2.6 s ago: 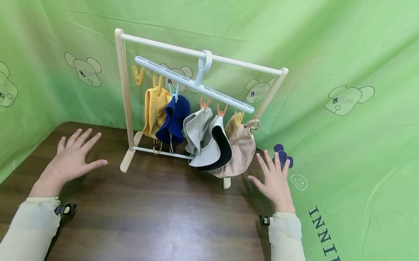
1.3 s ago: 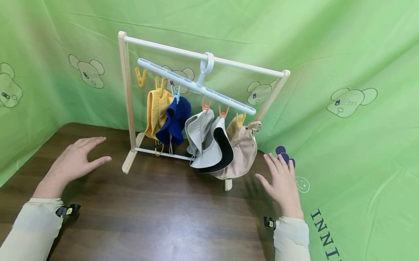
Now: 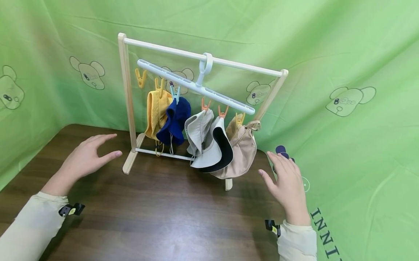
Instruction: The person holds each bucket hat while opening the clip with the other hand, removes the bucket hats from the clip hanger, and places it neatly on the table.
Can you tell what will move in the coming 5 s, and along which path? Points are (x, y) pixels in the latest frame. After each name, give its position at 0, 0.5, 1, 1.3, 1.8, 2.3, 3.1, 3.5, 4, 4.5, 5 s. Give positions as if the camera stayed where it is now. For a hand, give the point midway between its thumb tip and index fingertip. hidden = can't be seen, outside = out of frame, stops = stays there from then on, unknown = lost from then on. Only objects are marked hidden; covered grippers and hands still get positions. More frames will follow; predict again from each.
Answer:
left hand: (130, 144) (134, 141) (137, 136) (140, 134) (143, 128) (149, 116) (158, 101) (162, 96) (166, 91) (168, 86) (171, 82)
right hand: (275, 162) (270, 162) (260, 162) (254, 163) (231, 167) (210, 168) (188, 166) (180, 164) (171, 160) (166, 152) (163, 143)

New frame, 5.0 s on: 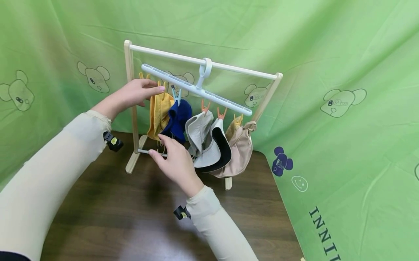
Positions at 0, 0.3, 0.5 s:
right hand: (165, 142) (161, 137) (160, 132)

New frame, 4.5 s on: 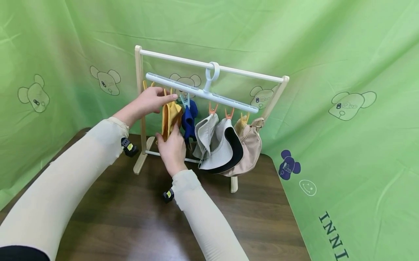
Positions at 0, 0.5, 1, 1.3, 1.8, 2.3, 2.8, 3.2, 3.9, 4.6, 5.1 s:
right hand: (176, 128) (177, 132) (177, 133) (177, 134) (177, 134) (177, 135) (178, 136) (179, 136) (181, 137) (182, 138) (184, 138)

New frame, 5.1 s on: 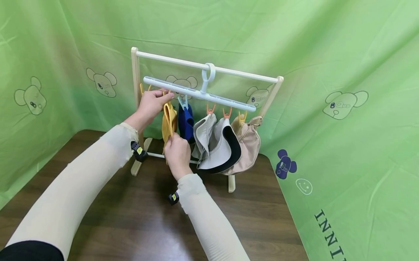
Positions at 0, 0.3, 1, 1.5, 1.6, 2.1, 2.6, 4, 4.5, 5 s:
yellow bucket hat: (169, 123) (170, 123) (169, 127) (168, 130) (168, 131) (168, 133) (168, 134) (164, 138) stops
left hand: (185, 94) (185, 95) (184, 92) (184, 93) (184, 93) (183, 93) (182, 93) (177, 96) (173, 98) (165, 104)
right hand: (181, 139) (182, 139) (182, 143) (185, 143) (186, 144) (186, 145) (187, 146) (184, 150) stops

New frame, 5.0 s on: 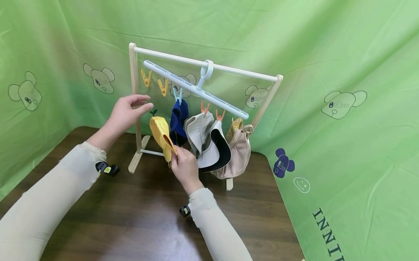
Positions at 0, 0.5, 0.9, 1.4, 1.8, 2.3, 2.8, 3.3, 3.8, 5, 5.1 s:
yellow bucket hat: (161, 136) (161, 137) (160, 138) (158, 138) (155, 140) (152, 141) (144, 147) (140, 155) (139, 164) (139, 171) (139, 171)
left hand: (163, 101) (152, 113) (144, 124) (140, 137) (135, 141) (134, 143) (131, 141) (133, 142) (134, 143) stops
right hand: (183, 149) (184, 149) (184, 149) (185, 150) (183, 152) (180, 150) (174, 152) (170, 156) (167, 161) (166, 170) (166, 170)

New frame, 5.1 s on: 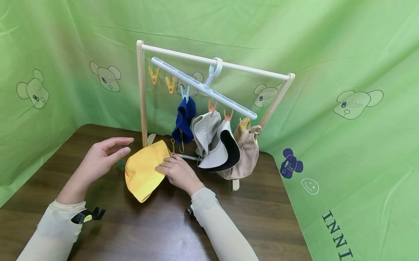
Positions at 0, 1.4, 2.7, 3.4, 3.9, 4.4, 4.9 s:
left hand: (143, 145) (146, 149) (148, 151) (149, 151) (151, 152) (156, 149) (167, 133)
right hand: (172, 169) (172, 180) (175, 182) (179, 165) (187, 155) (190, 153) (190, 153)

